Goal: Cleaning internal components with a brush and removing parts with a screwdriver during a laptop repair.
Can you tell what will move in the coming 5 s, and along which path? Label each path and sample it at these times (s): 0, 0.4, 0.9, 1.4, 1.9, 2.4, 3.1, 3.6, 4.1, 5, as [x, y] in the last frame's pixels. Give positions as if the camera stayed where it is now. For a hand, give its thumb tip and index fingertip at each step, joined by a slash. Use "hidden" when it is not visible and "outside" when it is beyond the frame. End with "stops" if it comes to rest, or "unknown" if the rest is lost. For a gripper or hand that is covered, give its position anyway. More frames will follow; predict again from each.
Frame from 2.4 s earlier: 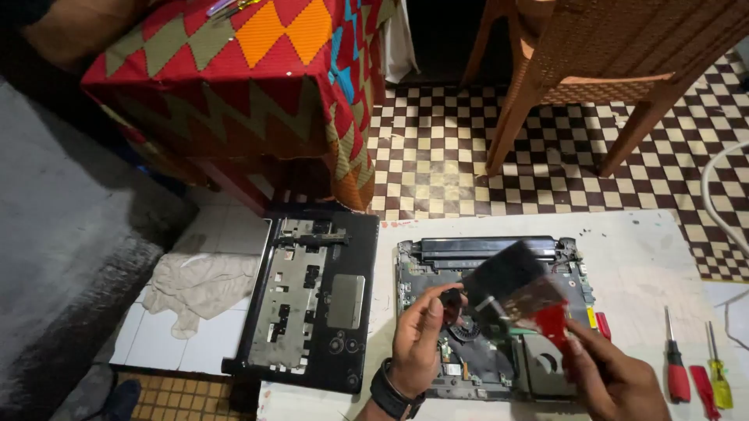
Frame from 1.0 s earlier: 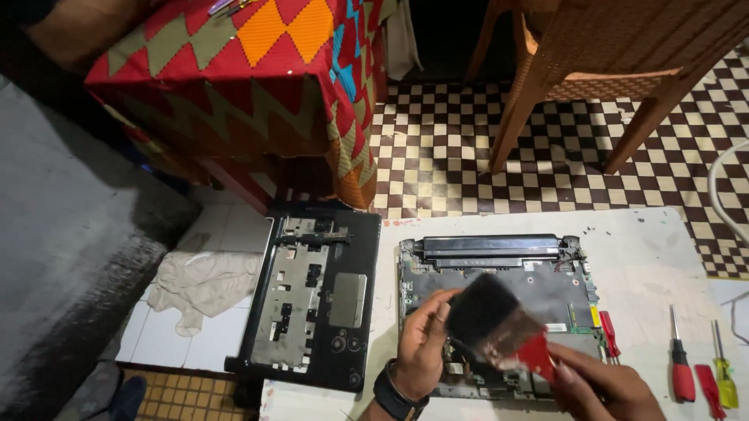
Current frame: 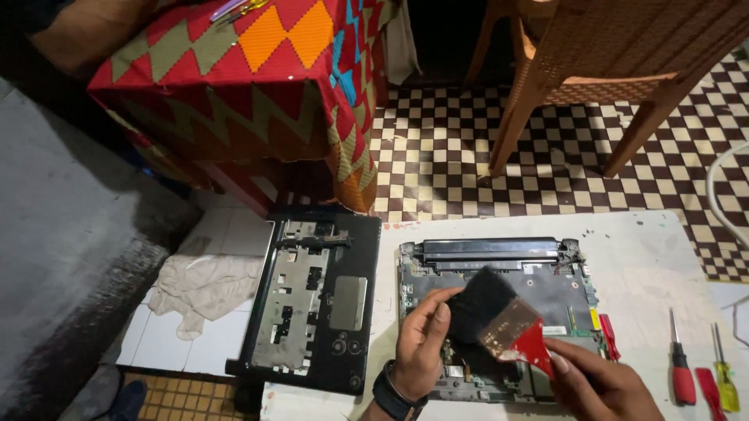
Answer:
red-handled paintbrush: [521, 336] [534, 334] [536, 319] [521, 346] [539, 331] [551, 309] [534, 343] [556, 310] [530, 321] [529, 319]
black fan cover plate: hidden [460, 311] [461, 305] [461, 306] [462, 307] [476, 303] [477, 304] [477, 304] [464, 312] [463, 311]
left hand: [445, 307]/[463, 288] [439, 305]/[466, 292] [439, 303]/[464, 289] [440, 306]/[464, 291] [439, 304]/[465, 289] [446, 307]/[468, 294] stops
right hand: [559, 364]/[543, 339] [575, 370]/[563, 338] [573, 351]/[557, 330] [563, 376]/[543, 344] [577, 365]/[566, 336] [579, 346]/[576, 319] [574, 376]/[563, 342] [587, 345]/[583, 318] [565, 353]/[555, 329] [565, 351]/[556, 327]

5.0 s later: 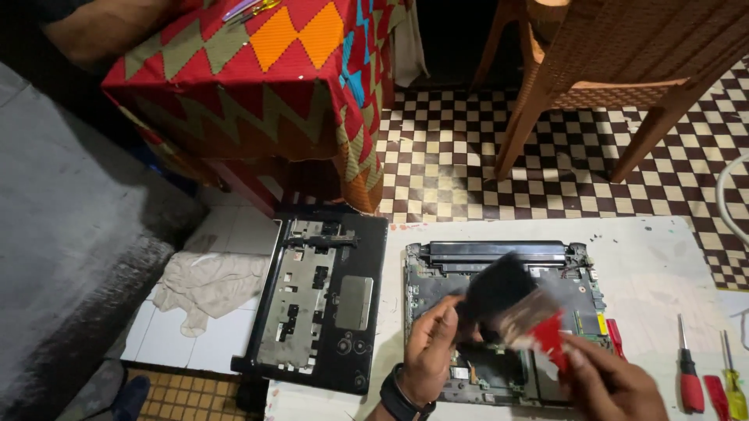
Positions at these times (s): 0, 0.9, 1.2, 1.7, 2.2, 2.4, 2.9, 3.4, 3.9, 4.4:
red-handled paintbrush: [536, 324] [553, 313] [553, 315] [534, 328] [535, 344] [554, 318] [525, 344] [557, 313] [534, 334] [535, 325]
left hand: [452, 310]/[478, 298] [453, 312]/[480, 303] [451, 310]/[481, 302] [454, 314]/[482, 306] [451, 309]/[481, 302] [449, 310]/[477, 297] [446, 307]/[475, 297] [444, 307]/[468, 294] [443, 305]/[469, 292] [441, 303]/[464, 288]
right hand: [573, 356]/[563, 332] [582, 349]/[577, 324] [582, 350]/[576, 327] [568, 359]/[559, 335] [573, 373]/[563, 344] [583, 352]/[581, 327] [563, 375]/[547, 344] [587, 351]/[583, 324] [574, 365]/[560, 336] [571, 358]/[556, 333]

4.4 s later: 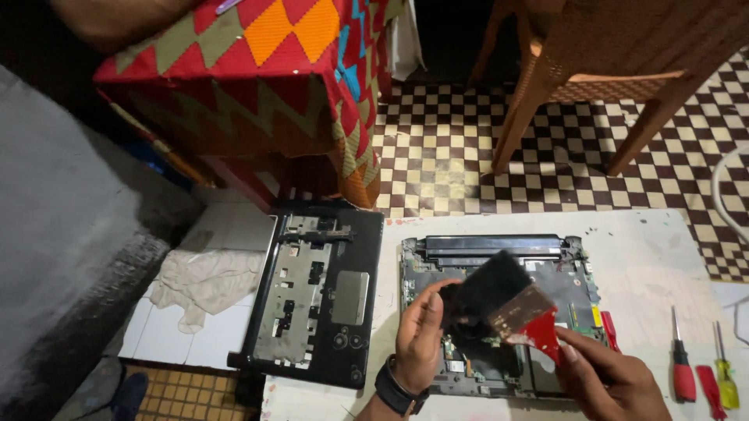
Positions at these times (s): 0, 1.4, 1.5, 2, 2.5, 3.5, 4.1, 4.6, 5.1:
red-handled paintbrush: [531, 320] [563, 311] [561, 314] [567, 318] [532, 332] [546, 313] [554, 314] [533, 343] [572, 315]
black fan cover plate: [459, 301] [483, 304] [481, 306] [478, 307] [463, 300] [472, 299] [473, 297] [468, 291] [482, 304]
left hand: [438, 299]/[460, 284] [453, 312]/[457, 301] [460, 315]/[455, 309] [466, 309]/[457, 308] [468, 317]/[448, 295] [458, 307]/[463, 291] [456, 307]/[462, 291] [458, 308]/[461, 290] [466, 313]/[474, 303]
right hand: [566, 353]/[552, 328] [594, 350]/[587, 325] [591, 354]/[584, 328] [594, 356]/[598, 330] [564, 362]/[555, 336] [578, 350]/[572, 324] [582, 351]/[579, 322] [571, 372]/[557, 340] [601, 350]/[598, 328]

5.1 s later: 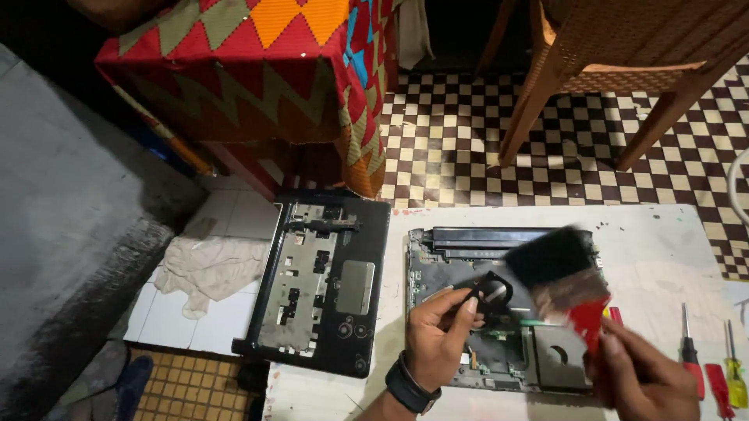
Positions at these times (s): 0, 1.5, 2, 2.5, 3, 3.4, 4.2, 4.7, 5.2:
red-handled paintbrush: [579, 306] [600, 298] [598, 296] [596, 296] [600, 288] [629, 295] [550, 302] [582, 268] [564, 272]
black fan cover plate: [490, 295] [314, 255] [317, 252] [343, 253] [347, 247] stops
round black laptop cooling fan: hidden [473, 313] [473, 313] [473, 313] [473, 313] [473, 313] [463, 299] [471, 288] [468, 289]
left hand: [474, 303]/[481, 293] [296, 268]/[310, 258] [299, 261]/[310, 256] [325, 268]/[335, 262] [451, 330]/[430, 280] [486, 335]/[459, 296] [490, 312]/[467, 267] [482, 302]/[460, 268] [475, 301]/[456, 269]
right hand: [609, 342]/[606, 320] [623, 326]/[616, 309] [623, 326]/[619, 309] [620, 331]/[617, 309] [607, 351]/[612, 320] [602, 392]/[627, 357] [618, 328]/[600, 313] [638, 317]/[642, 300] [614, 305]/[614, 291]

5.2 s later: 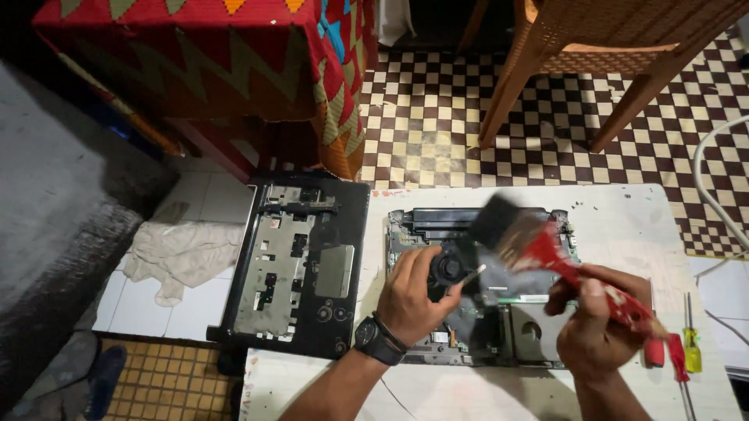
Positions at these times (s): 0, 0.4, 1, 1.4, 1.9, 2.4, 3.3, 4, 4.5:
red-handled paintbrush: [543, 250] [529, 265] [508, 273] [537, 257] [522, 270] [517, 284] [554, 259] [518, 284] [517, 281]
round black laptop cooling fan: [449, 269] [442, 271] [439, 278] [449, 271] [442, 277] [435, 277] [448, 268] [437, 283] hidden
left hand: [456, 281]/[437, 250] [458, 283]/[437, 250] [456, 291]/[435, 249] [457, 284]/[436, 253] [460, 288]/[441, 256] [463, 291]/[435, 253] [456, 285]/[434, 250] [471, 296]/[443, 258] [468, 296]/[442, 256]
right hand: [590, 282]/[590, 268] [590, 292]/[588, 283] [563, 305]/[556, 290] [575, 298]/[564, 279] [575, 292]/[566, 283] [574, 302]/[564, 294] [595, 287]/[595, 277] [575, 300]/[566, 294] [576, 304]/[565, 294]

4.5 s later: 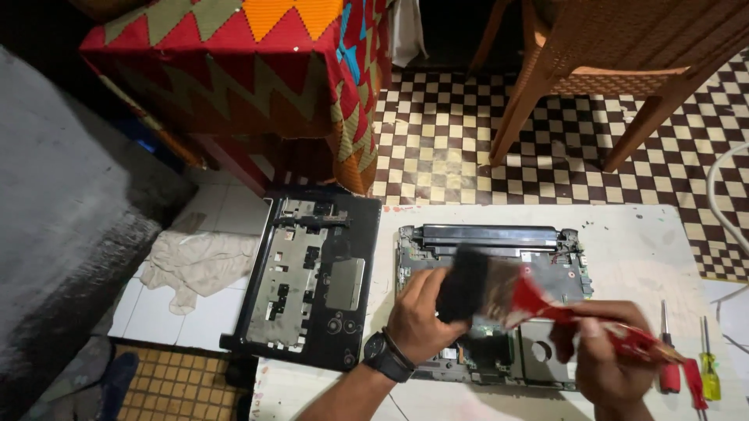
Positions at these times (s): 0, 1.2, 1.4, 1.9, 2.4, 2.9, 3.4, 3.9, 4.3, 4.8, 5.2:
red-handled paintbrush: [525, 297] [515, 287] [504, 295] [515, 291] [514, 294] [555, 284] [573, 273] [548, 282] [548, 287] [568, 277] [538, 299]
round black laptop cooling fan: hidden [456, 290] [449, 291] [451, 290] [446, 292] [457, 285] [462, 289] [459, 294] [455, 294] [457, 293] [444, 304]
left hand: [477, 311]/[452, 271] [465, 305]/[446, 267] [467, 309]/[443, 273] [464, 305]/[445, 266] [466, 306]/[445, 271] [466, 303]/[445, 267] [471, 306]/[452, 269] [470, 309]/[453, 273] [465, 315]/[448, 276] [464, 314]/[449, 274] [459, 321]/[441, 275]
right hand: [585, 321]/[574, 310] [562, 331]/[551, 308] [561, 341]/[546, 314] [569, 327]/[553, 305] [576, 322]/[561, 300] [619, 317]/[613, 301] [624, 306]/[617, 290] [600, 308]/[590, 294] [606, 313]/[590, 299] [608, 314]/[596, 297] [595, 319]/[579, 305]

